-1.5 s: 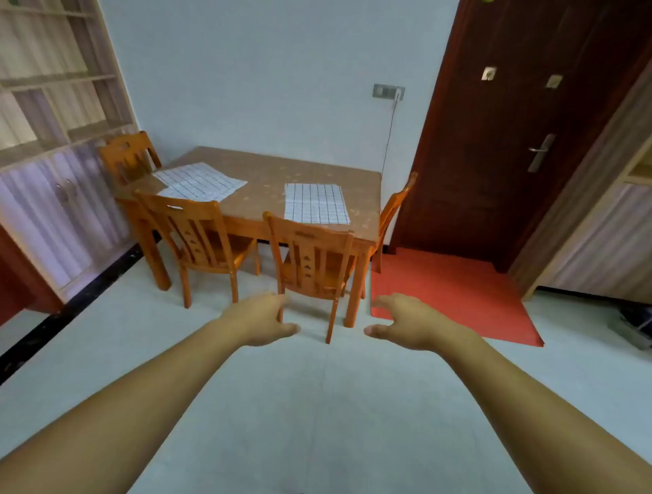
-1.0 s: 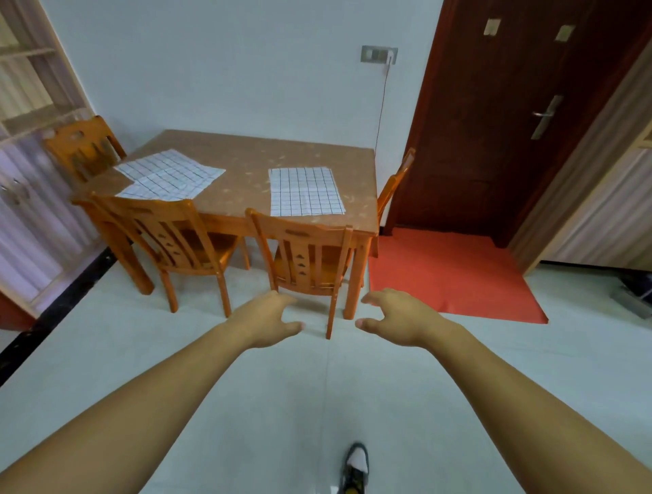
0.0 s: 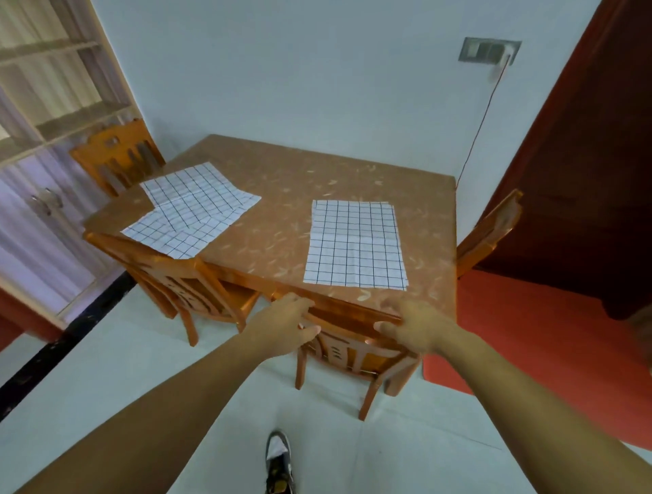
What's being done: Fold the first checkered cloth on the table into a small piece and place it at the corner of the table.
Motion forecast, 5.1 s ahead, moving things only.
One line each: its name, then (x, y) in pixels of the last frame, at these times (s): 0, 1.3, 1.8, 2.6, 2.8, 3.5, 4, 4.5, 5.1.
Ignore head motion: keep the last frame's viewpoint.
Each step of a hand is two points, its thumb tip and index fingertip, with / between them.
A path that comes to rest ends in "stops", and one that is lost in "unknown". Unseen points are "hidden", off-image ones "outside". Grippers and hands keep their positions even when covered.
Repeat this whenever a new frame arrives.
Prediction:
white checkered cloth: (354, 242) (354, 242) (354, 242) (355, 241) (354, 242) (354, 241) (352, 245) (349, 253) (325, 212)
left hand: (319, 325)/(316, 304) (330, 235)/(328, 222) (332, 239)/(328, 225) (338, 251)/(336, 230) (327, 244)/(330, 239) (317, 243)/(319, 236) (311, 239)/(316, 236) (308, 248)/(309, 241) (319, 192)/(333, 174)
right hand: (374, 322)/(378, 306) (373, 236)/(383, 230) (374, 243)/(382, 229) (370, 251)/(377, 236) (380, 250)/(380, 243) (389, 240)/(386, 240) (391, 243)/(389, 245) (386, 249)/(388, 251) (342, 198)/(328, 187)

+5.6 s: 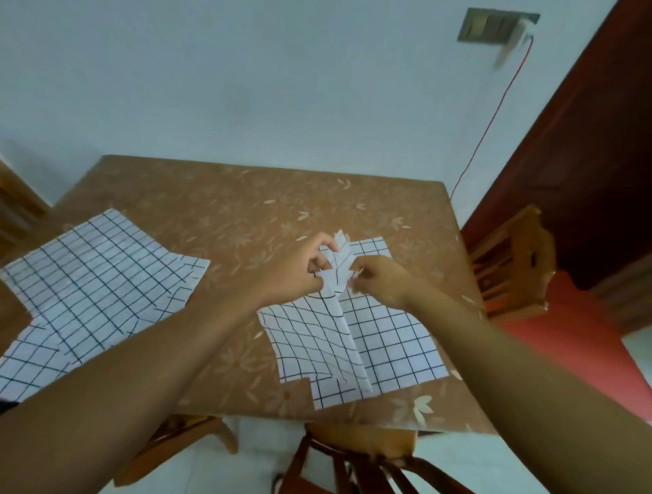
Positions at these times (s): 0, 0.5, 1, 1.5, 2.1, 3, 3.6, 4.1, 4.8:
white checkered cloth: (321, 326) (345, 305) (361, 305) (419, 316) (459, 350) (400, 310) (428, 297) (424, 294) (446, 324)
right hand: (349, 282)/(350, 283) (410, 257)/(422, 277) (450, 267)/(442, 268) (462, 277)/(450, 284) (491, 289)/(495, 307) (480, 291)/(502, 298) (502, 243)/(510, 225) (486, 227)/(487, 228) (464, 264)/(493, 275)

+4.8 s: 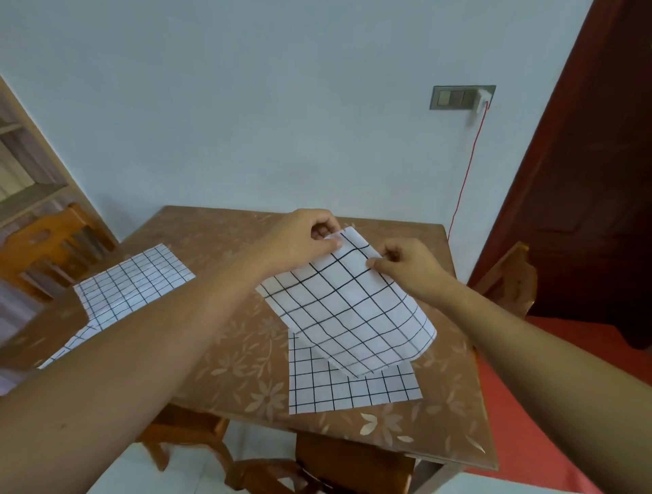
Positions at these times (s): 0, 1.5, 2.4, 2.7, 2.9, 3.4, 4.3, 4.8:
white checkered cloth: (348, 304) (324, 285) (340, 325) (342, 333) (338, 324) (333, 319) (321, 304) (315, 290)
left hand: (344, 244)/(341, 240) (253, 241)/(255, 245) (330, 269)/(333, 270) (335, 275)/(345, 270) (327, 274)/(343, 265) (320, 279)/(340, 260) (279, 262)/(297, 257) (289, 258)/(291, 253)
right hand: (369, 261)/(386, 268) (413, 256)/(424, 265) (347, 267)/(351, 277) (344, 272)/(344, 279) (345, 276)/(342, 281) (359, 268)/(351, 267) (362, 279)/(371, 284) (348, 256)/(356, 263)

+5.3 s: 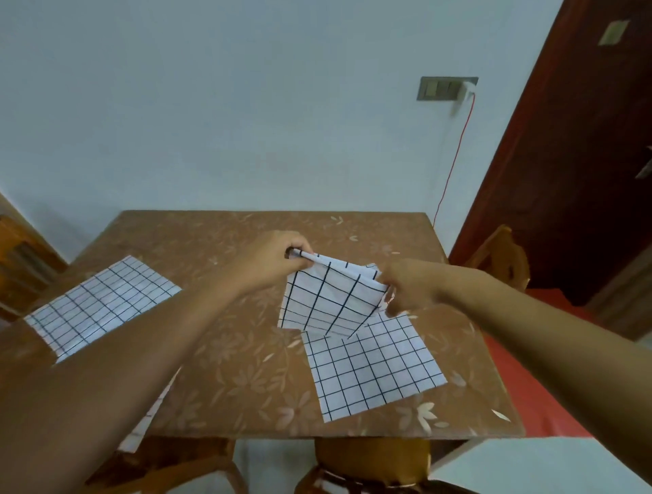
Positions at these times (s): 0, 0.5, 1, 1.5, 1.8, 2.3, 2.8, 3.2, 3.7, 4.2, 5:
white checkered cloth: (331, 295) (324, 293) (328, 294) (329, 290) (341, 289) (346, 297) (339, 290) (338, 285) (326, 267) (338, 284) (346, 288)
left hand: (309, 261)/(313, 264) (287, 255)/(292, 254) (298, 244)/(298, 245) (289, 238)/(289, 239) (310, 253)/(314, 219) (348, 240)/(351, 242) (342, 231)/(349, 235) (331, 222)/(341, 227) (312, 206)/(318, 218) (327, 236)/(327, 238) (325, 273)/(322, 263)
right hand: (386, 314)/(379, 304) (351, 268)/(354, 268) (362, 253)/(375, 264) (368, 242)/(366, 248) (356, 231)/(354, 237) (356, 255)/(357, 257) (354, 256)/(366, 274) (355, 252)/(375, 271) (391, 278)/(400, 283) (356, 261)/(351, 266) (385, 288)/(379, 276)

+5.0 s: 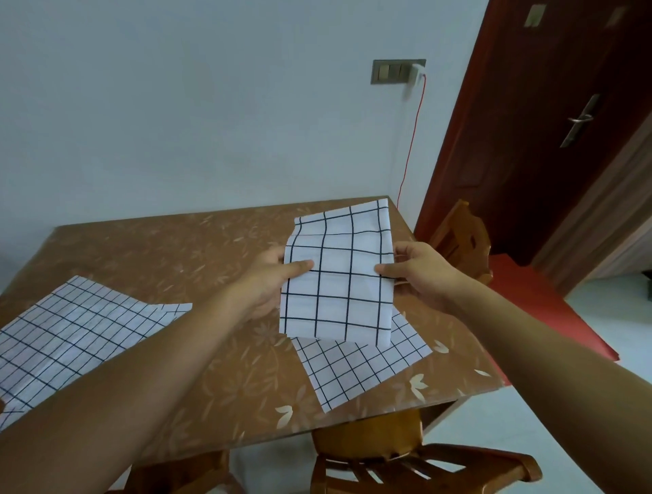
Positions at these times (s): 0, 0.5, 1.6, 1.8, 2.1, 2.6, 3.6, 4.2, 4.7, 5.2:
white checkered cloth: (339, 275) (359, 275) (563, 282) (573, 264) (551, 231) (488, 204) (411, 238) (397, 257) (385, 278) (387, 279)
left hand: (317, 263)/(310, 254) (330, 265)/(337, 255) (594, 278)/(605, 255) (610, 267)/(616, 231) (572, 226)/(564, 199) (502, 200)/(489, 176) (464, 220)/(438, 215) (433, 240)/(411, 240) (417, 264)/(394, 269) (416, 258)/(395, 257)
right hand: (377, 270)/(369, 259) (408, 272)/(395, 259) outside outside (626, 231)/(614, 205) (544, 190)/(526, 171) (445, 194)/(431, 194) (418, 217)/(407, 221) (400, 237)/(387, 245) (412, 251)/(389, 252)

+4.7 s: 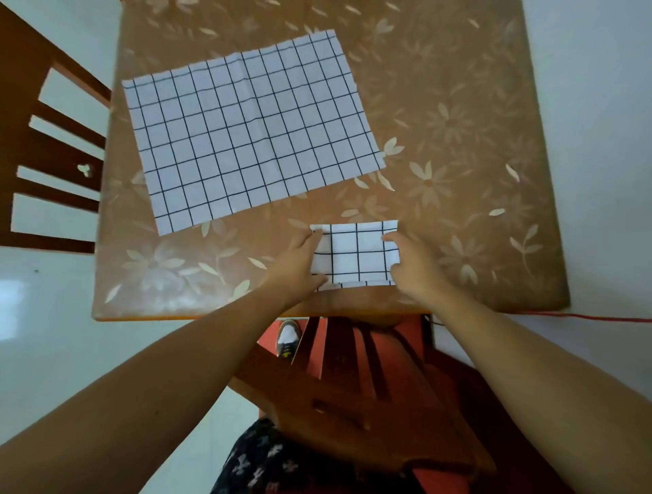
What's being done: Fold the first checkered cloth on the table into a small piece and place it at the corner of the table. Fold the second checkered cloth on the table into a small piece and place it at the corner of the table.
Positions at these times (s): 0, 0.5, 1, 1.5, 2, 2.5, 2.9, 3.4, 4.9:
left hand: (324, 278)/(319, 229) (344, 286)/(344, 237) (345, 270)/(339, 249) (341, 276)/(329, 235) (344, 273)/(333, 235) (326, 271)/(314, 231) (248, 284)/(225, 233) outside outside
right hand: (400, 267)/(384, 237) (371, 290)/(371, 242) (369, 272)/(371, 247) (369, 277)/(375, 237) (354, 275)/(370, 233) (365, 267)/(371, 223) (303, 273)/(311, 228) outside outside

